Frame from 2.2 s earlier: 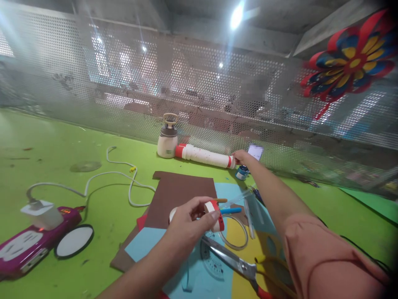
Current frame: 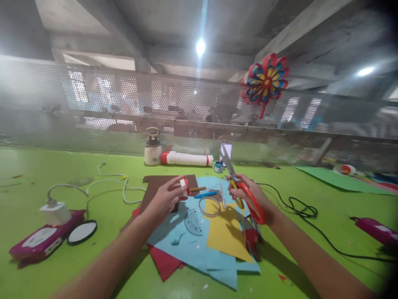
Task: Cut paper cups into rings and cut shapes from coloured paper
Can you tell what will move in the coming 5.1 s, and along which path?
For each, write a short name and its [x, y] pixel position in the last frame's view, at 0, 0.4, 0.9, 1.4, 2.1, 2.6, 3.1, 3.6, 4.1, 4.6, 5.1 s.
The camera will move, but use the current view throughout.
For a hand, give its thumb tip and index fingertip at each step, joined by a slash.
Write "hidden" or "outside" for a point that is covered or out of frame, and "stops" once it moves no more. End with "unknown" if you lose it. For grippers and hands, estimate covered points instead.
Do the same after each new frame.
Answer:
left hand: [187, 186]/[186, 177] [188, 184]/[188, 172] [193, 187]/[188, 178] [197, 192]/[191, 181] [193, 188]/[190, 179] [195, 189]/[192, 182] stops

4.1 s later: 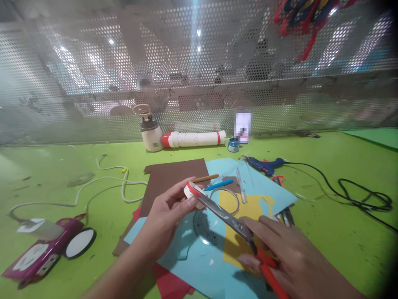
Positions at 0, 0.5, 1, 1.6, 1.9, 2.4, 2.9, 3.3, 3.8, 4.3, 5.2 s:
left hand: [198, 197]/[197, 179] [197, 197]/[196, 179] [198, 196]/[197, 180] [198, 198]/[197, 181] [199, 197]/[196, 180] [199, 197]/[194, 179] [190, 190]/[192, 177] [193, 192]/[194, 179] [194, 192]/[194, 179] [195, 195]/[195, 179] [197, 196]/[196, 180]
right hand: [244, 254]/[240, 229] [244, 249]/[241, 232] [250, 245]/[240, 229] [274, 249]/[247, 238] [267, 246]/[245, 237] [263, 246]/[245, 234] [268, 245]/[246, 235] [276, 247]/[247, 228] [271, 245]/[245, 226] [272, 246]/[245, 224] [270, 244]/[244, 223]

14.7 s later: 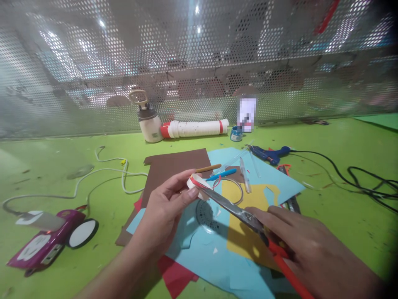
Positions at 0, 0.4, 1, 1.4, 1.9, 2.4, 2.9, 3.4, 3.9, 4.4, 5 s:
left hand: [201, 188]/[197, 173] [200, 188]/[197, 173] [201, 188]/[198, 174] [200, 188]/[197, 173] [194, 181]/[199, 172] [197, 184]/[195, 171] [198, 184]/[195, 171] [193, 181]/[193, 169] [195, 182]/[195, 170] [196, 184]/[196, 171] [199, 185]/[197, 172]
right hand: [278, 235]/[251, 215] [275, 237]/[248, 217] [273, 237]/[247, 221] [269, 235]/[245, 221] [271, 230]/[244, 219] [270, 233]/[245, 217] [271, 236]/[246, 219] [271, 230]/[247, 217] [270, 233]/[245, 218] [271, 235]/[249, 225] [269, 231]/[244, 217]

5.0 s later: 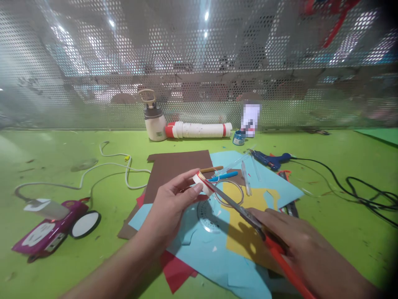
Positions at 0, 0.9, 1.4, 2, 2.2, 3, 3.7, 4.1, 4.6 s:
left hand: [204, 183]/[202, 171] [201, 180]/[203, 175] [202, 181]/[202, 175] [199, 180]/[199, 175] [201, 181]/[201, 175] [203, 181]/[202, 177] [201, 180]/[200, 174] [201, 179]/[199, 173] [194, 175]/[200, 172]
right hand: [268, 232]/[244, 218] [270, 232]/[246, 220] [270, 235]/[246, 221] [270, 232]/[246, 220] [270, 231]/[246, 218] [266, 235]/[245, 222] [261, 236]/[247, 227] [258, 237]/[247, 231] [262, 238]/[245, 223]

